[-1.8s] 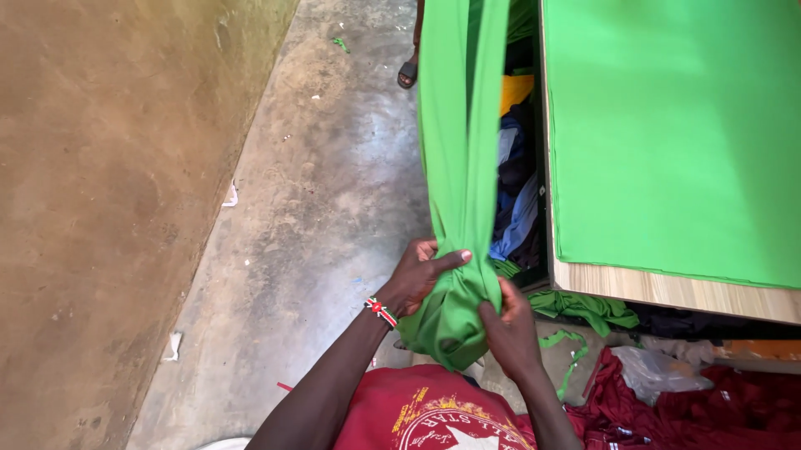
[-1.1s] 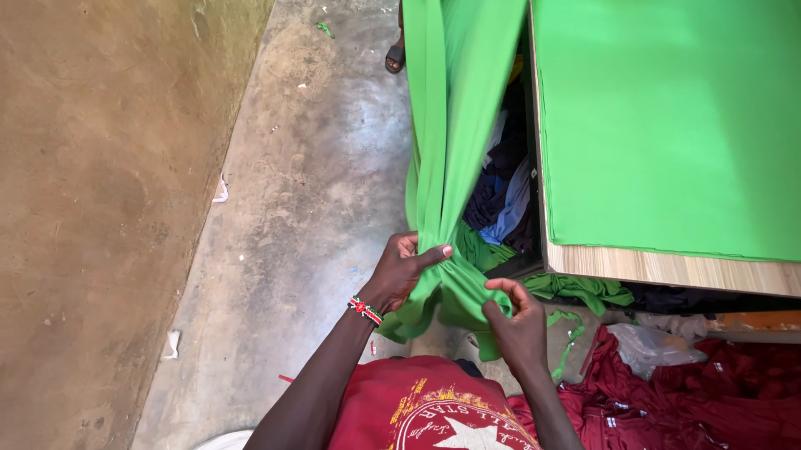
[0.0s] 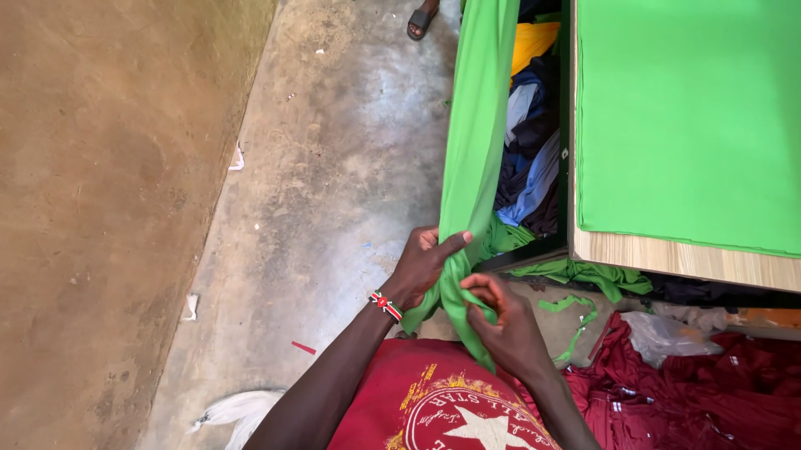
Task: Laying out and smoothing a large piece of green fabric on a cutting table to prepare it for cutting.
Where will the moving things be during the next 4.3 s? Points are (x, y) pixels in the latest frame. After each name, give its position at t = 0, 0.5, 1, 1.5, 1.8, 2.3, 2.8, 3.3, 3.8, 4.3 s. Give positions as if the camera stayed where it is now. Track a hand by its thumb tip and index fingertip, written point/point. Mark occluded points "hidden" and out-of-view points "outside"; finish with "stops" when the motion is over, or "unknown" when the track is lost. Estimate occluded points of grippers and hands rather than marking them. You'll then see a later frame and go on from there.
large green fabric sheet: (476, 131) (499, 159) (491, 135) (452, 131) (448, 137) (444, 142) (442, 141) (440, 137) (447, 126) (457, 112)
left hand: (472, 235)/(477, 238) (457, 209)/(454, 225) (454, 239)/(449, 230) (455, 240)/(451, 233) (447, 245)/(443, 249) (449, 254)/(444, 260) (442, 259)/(443, 257) (446, 255)/(450, 264) (437, 248)/(447, 259) (464, 237)/(462, 251)
right hand: (467, 303)/(462, 288) (581, 280)/(578, 276) (532, 255)/(536, 250) (467, 256)/(473, 249) (459, 267)/(469, 261) (458, 278)/(467, 269) (454, 281)/(459, 268) (450, 275)/(455, 265) (442, 262)/(445, 259) (472, 228)/(460, 217)

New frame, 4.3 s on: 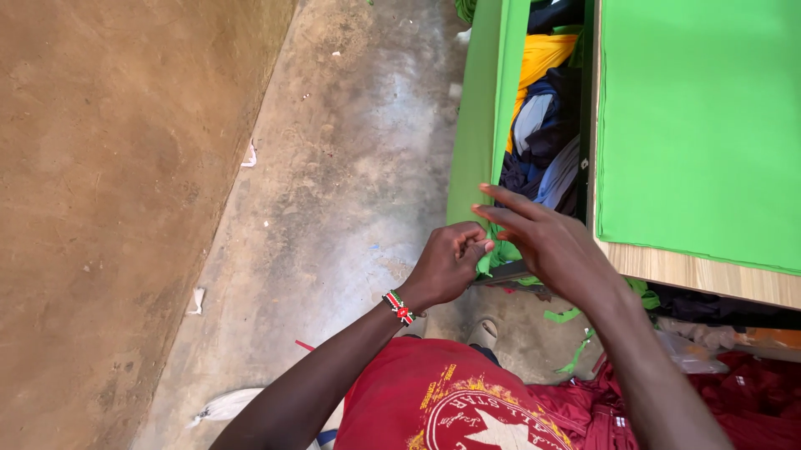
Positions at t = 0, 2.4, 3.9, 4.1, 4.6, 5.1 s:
large green fabric sheet: (486, 119) (507, 19) (798, 109) (800, 116) outside outside
left hand: (485, 242)/(483, 255) (166, 82)/(169, 99) (541, 172)/(537, 174) (550, 183)/(545, 183) (556, 206)/(551, 208) (560, 218)/(557, 219)
right hand: (497, 233)/(485, 222) (774, 152)/(767, 173) outside outside outside outside

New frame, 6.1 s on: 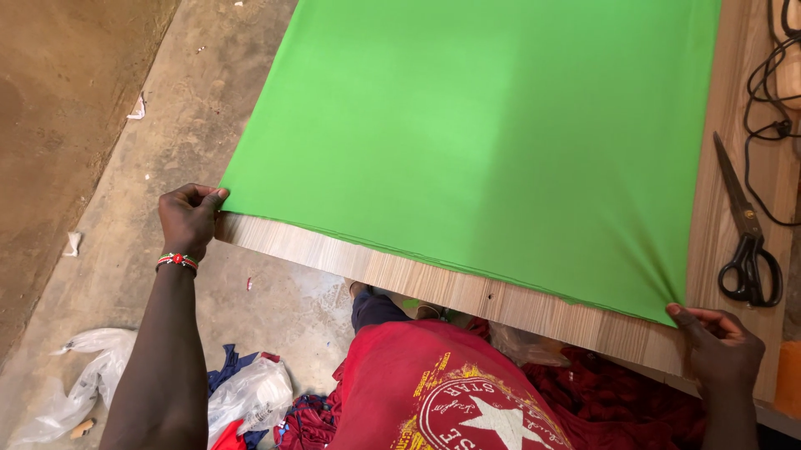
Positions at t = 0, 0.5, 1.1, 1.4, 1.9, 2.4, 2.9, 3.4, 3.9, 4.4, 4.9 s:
large green fabric sheet: (482, 138) (480, 136) (475, 137) (474, 137) (476, 138) (477, 137) (480, 134) (488, 118) (500, 83) stops
left hand: (225, 190)/(220, 196) (223, 193)/(218, 201) (221, 192)/(217, 197) (220, 192)/(217, 196) (218, 195)/(215, 198) (216, 194)/(214, 198) (214, 199)/(217, 198) (241, 174)/(225, 151) (542, 181)/(525, 122) stops
right hand: (670, 307)/(684, 316) (675, 311)/(687, 318) (668, 311)/(679, 321) (666, 315)/(676, 324) (669, 320)/(677, 324) (673, 319)/(681, 323) (669, 316)/(676, 324) (670, 317)/(676, 327) (671, 323)/(673, 338) (579, 154)/(613, 130) (623, 196)/(680, 177)

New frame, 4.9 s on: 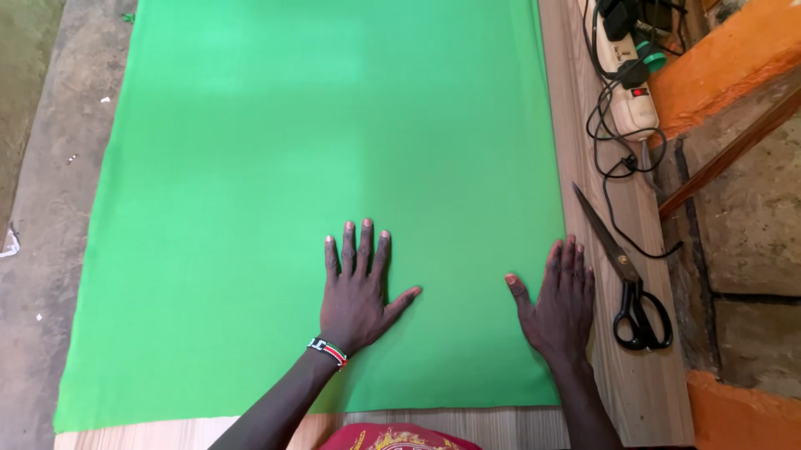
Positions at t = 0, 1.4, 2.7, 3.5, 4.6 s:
right hand: (507, 278)/(555, 245) (518, 282)/(566, 250) (400, 256)/(431, 208) (439, 235)/(473, 195) (439, 235)/(474, 196)

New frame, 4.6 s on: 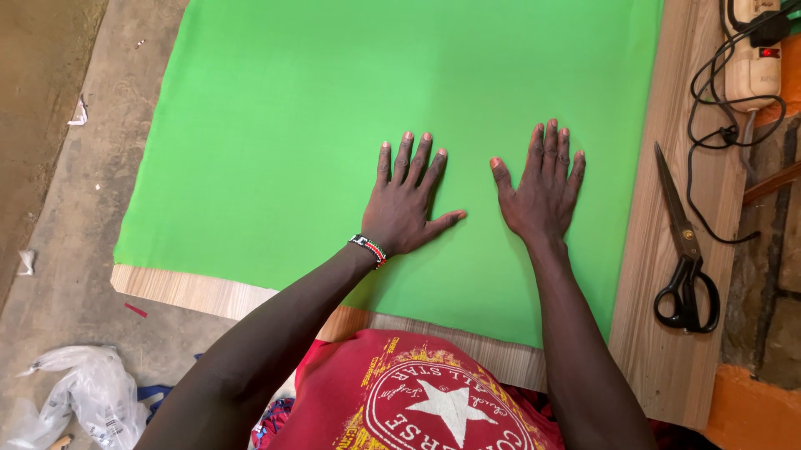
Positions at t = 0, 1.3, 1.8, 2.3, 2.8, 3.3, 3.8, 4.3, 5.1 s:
left hand: (465, 215)/(443, 153) (301, 235)/(262, 192) (428, 185)/(392, 123) (466, 198)/(447, 136) (469, 197)/(454, 139) (468, 196)/(456, 137) (467, 196)/(455, 140) (468, 196)/(458, 138) (463, 199)/(453, 142)
right hand: (493, 160)/(539, 128) (494, 164)/(536, 132) (494, 165)/(537, 132) (494, 167)/(536, 133) (495, 165)/(536, 132) (496, 163)/(535, 128) (496, 164)/(532, 132) (496, 164)/(539, 128) (506, 270)/(552, 237)

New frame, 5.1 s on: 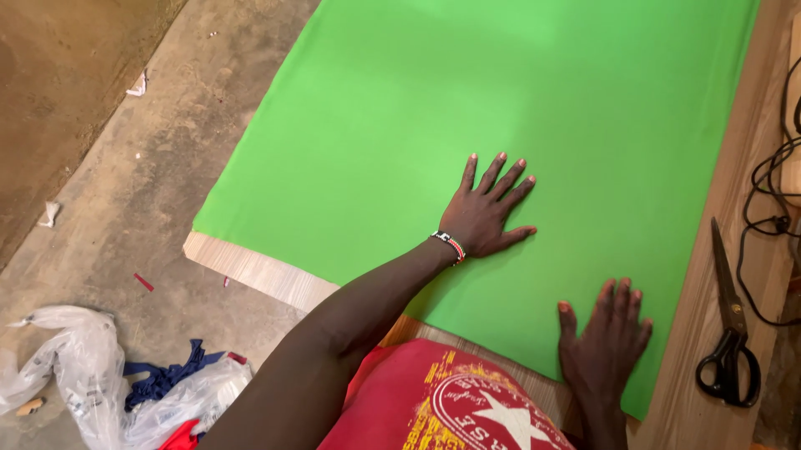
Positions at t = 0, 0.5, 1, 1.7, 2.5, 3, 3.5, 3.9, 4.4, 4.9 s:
left hand: (535, 230)/(534, 175) (532, 225)/(526, 171) (320, 206)/(292, 169) (205, 228)/(207, 226) (141, 243)/(149, 241) (11, 202)/(18, 209) (48, 232)/(55, 237) (67, 233)/(74, 236) (105, 222)/(120, 221) (197, 172)/(201, 148)
right hand: (564, 304)/(612, 281) (586, 322)/(645, 313) (579, 318)/(637, 312) (231, 210)/(260, 181) (194, 210)/(211, 166) (190, 208)/(220, 172) (183, 208)/(209, 170) (184, 205)/(208, 169) (192, 209)/(203, 169) (192, 209)/(198, 171)

